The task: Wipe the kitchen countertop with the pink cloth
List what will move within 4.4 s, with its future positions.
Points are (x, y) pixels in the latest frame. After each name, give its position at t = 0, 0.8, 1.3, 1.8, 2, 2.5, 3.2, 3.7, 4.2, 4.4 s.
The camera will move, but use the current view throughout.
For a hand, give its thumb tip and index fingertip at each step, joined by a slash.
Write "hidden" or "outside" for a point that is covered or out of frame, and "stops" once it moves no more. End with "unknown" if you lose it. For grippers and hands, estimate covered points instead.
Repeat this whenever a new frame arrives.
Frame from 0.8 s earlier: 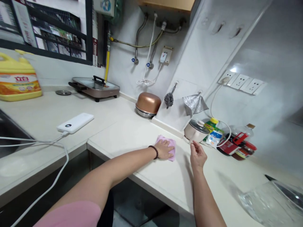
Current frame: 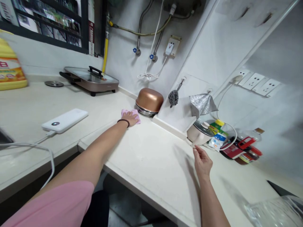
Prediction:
pink cloth: (131, 116) (163, 154) (127, 141) (114, 140) (144, 164) (170, 161) (161, 148) (161, 148) (185, 187) (188, 187)
left hand: (139, 120)/(137, 115) (174, 167)/(171, 152) (136, 151)/(137, 139) (124, 148)/(124, 137) (154, 180)/(156, 162) (180, 176)/(179, 160) (157, 123)/(160, 127) (159, 123)/(159, 130) (165, 130)/(164, 138) (170, 134)/(167, 143)
right hand: (196, 150)/(196, 146) (193, 150)/(194, 146) (194, 151)/(194, 147) (192, 150)/(192, 146) (192, 150)/(193, 146) (194, 151)/(195, 147) (184, 151)/(183, 147) (152, 145)/(155, 138) (179, 189)/(178, 171) (183, 189)/(181, 171)

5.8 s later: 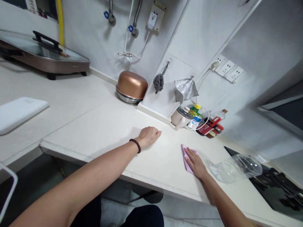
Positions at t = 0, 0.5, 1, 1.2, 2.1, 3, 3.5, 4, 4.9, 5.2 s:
pink cloth: (190, 158) (189, 142) (188, 160) (186, 168) (168, 139) (166, 144) (175, 134) (162, 135) (160, 140) (160, 144)
left hand: (160, 132)/(156, 139) (159, 132)/(154, 137) (159, 131)/(154, 137) (160, 133)/(155, 139) (157, 128)/(153, 133) (156, 126)/(155, 133) (166, 132)/(160, 121) (163, 125)/(161, 127) (167, 126)/(166, 125) (169, 136)/(167, 131)
right hand: (186, 159)/(185, 149) (186, 140)/(187, 137) (184, 161)/(183, 151) (182, 169)/(180, 155) (164, 138)/(165, 132) (169, 140)/(168, 140) (190, 128)/(182, 125) (177, 130)/(175, 126) (176, 129)/(178, 126) (172, 131)/(170, 123)

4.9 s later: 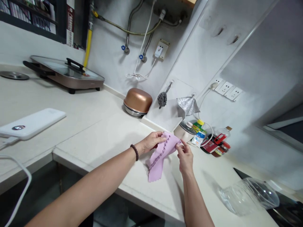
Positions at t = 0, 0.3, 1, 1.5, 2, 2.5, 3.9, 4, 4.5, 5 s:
pink cloth: (162, 154) (162, 159) (167, 145) (172, 158) (160, 165) (167, 155) (158, 156) (158, 156) (152, 155) (166, 164)
left hand: (169, 140)/(169, 139) (171, 150)/(170, 145) (155, 126)/(156, 121) (155, 124)/(153, 123) (172, 146)/(169, 142) (167, 135)/(164, 135) (156, 141)/(152, 143) (158, 145)/(150, 147) (149, 147)/(144, 148) (157, 134)/(152, 139)
right hand: (178, 145)/(181, 141) (174, 146)/(172, 138) (190, 145)/(188, 144) (191, 159)/(189, 160) (174, 148)/(173, 146) (180, 145)/(182, 139) (172, 149)/(171, 145) (168, 149)/(167, 147) (159, 152)/(156, 146) (161, 169)/(158, 157)

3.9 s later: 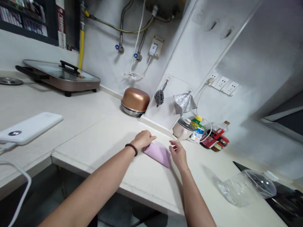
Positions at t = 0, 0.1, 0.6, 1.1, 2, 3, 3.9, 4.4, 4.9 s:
pink cloth: (158, 154) (158, 154) (151, 153) (165, 161) (165, 162) (173, 154) (172, 157) (206, 180) (161, 158)
left hand: (154, 139)/(150, 141) (157, 143)/(149, 145) (148, 145)/(143, 147) (155, 132)/(151, 138) (152, 134)/(150, 139) (155, 138)/(152, 144) (154, 138)/(151, 144) (156, 141)/(156, 144) (163, 156)/(166, 151)
right hand: (171, 146)/(169, 142) (167, 146)/(166, 144) (158, 149)/(155, 144) (161, 166)/(157, 155) (161, 169)/(156, 158) (167, 156)/(166, 148) (166, 159)/(164, 151) (197, 173)/(196, 167) (168, 149)/(168, 142)

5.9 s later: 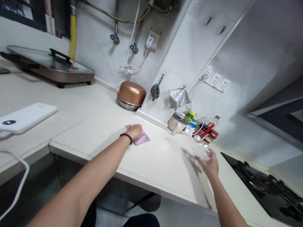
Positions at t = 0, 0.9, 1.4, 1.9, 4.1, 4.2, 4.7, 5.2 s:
pink cloth: (139, 136) (153, 153) (152, 150) (155, 139) (192, 149) (193, 151) (199, 183) (188, 166)
clear plastic bottle: (201, 152) (228, 170) (232, 173) stops
left hand: (139, 135)/(141, 135) (153, 150)/(160, 147) (144, 117)/(145, 126) (146, 118)/(146, 128) (152, 127)/(147, 134) (151, 127)/(147, 134) (149, 125)/(146, 132) (152, 126)/(149, 133)
right hand: (196, 156)/(208, 149) (218, 166)/(234, 170) (218, 178)/(218, 176) (151, 138)/(154, 133) (188, 147)/(187, 145) (189, 149)/(188, 146) (196, 187)/(194, 173) (185, 167)/(184, 158)

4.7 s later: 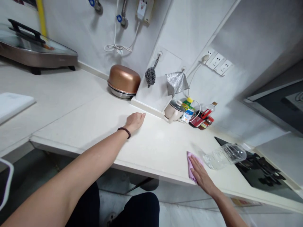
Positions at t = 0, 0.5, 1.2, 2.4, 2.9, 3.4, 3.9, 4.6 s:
pink cloth: (194, 166) (184, 151) (172, 144) (154, 119) (147, 120) (184, 146) (137, 138) (192, 166)
left hand: (145, 114)/(142, 121) (148, 115)/(145, 122) (146, 115)/(143, 121) (148, 111)/(147, 117) (141, 107)/(140, 114) (143, 108)/(142, 115) (141, 106)/(141, 114) (142, 109)/(140, 117)
right hand: (191, 170)/(189, 157) (181, 153)/(180, 144) (170, 147)/(169, 138) (144, 118)/(146, 113) (142, 120)/(143, 116) (181, 145)/(180, 139) (129, 139)/(133, 129) (186, 168)/(186, 156)

